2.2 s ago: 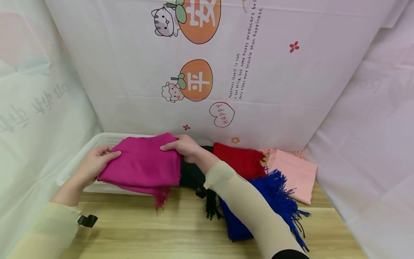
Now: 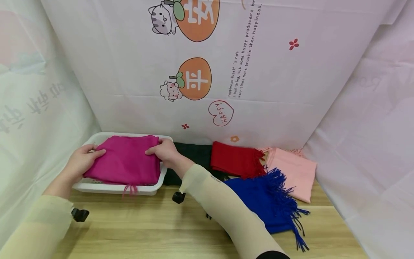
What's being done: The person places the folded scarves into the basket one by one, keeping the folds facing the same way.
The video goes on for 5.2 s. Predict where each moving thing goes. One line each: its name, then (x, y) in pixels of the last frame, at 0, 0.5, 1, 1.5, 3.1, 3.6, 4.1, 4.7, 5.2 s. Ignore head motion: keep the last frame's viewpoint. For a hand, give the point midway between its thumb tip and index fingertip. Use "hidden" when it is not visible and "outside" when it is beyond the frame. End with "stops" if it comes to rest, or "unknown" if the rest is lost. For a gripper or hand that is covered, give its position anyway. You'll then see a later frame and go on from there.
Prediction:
magenta folded scarf: (124, 160) (122, 162) (121, 162) (120, 164) (121, 166) stops
left hand: (107, 151) (105, 152) (104, 153) (104, 154) (104, 160) unknown
right hand: (153, 147) (148, 150) (147, 150) (147, 151) (146, 155) (147, 157) (145, 157) (145, 154) (145, 153)

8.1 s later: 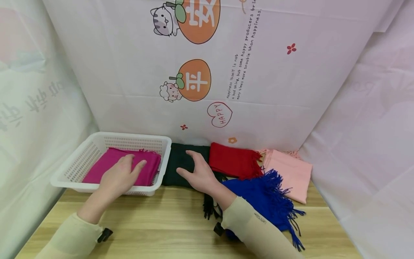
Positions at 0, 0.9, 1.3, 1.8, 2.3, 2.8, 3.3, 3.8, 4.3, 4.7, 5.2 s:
left hand: (143, 159) (156, 163) (162, 165) (167, 167) (174, 171) (180, 173) (186, 175) (196, 180) (206, 186) (210, 185) (216, 186)
right hand: (186, 160) (210, 164) (217, 166) (226, 168) (236, 170) (243, 173) (251, 174) (257, 176) (264, 179) (268, 182) (272, 185)

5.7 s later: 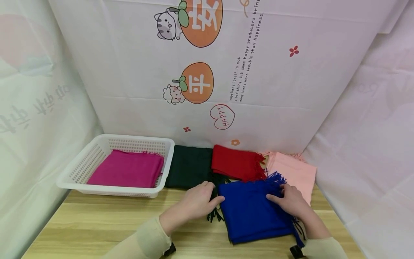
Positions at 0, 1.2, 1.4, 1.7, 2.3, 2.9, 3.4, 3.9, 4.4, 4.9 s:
left hand: (223, 195) (231, 207) (230, 210) (229, 211) (232, 209) (236, 208) (236, 205) (235, 207) (233, 205) (235, 204)

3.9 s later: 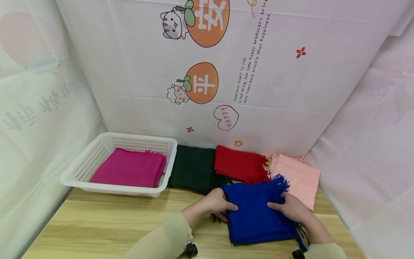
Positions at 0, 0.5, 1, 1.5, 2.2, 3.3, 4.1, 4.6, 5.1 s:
blue folded scarf: (259, 212) (260, 211) (261, 211) (260, 211) (258, 211) (253, 208) (248, 206) (244, 205) (241, 204)
left hand: (237, 209) (236, 207) (237, 206) (237, 205) (236, 203) (233, 196) (229, 193) (226, 191) (222, 190)

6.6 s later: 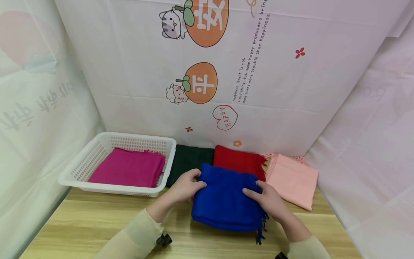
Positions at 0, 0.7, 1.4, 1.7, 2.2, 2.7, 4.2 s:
blue folded scarf: (228, 198) (222, 193) (215, 188) (210, 186) (203, 184) (195, 181) (175, 174)
left hand: (209, 183) (203, 177) (196, 172) (192, 169) (185, 167) (178, 163) (157, 157)
right hand: (254, 185) (244, 181) (237, 179) (234, 176) (227, 176) (221, 176) (203, 170)

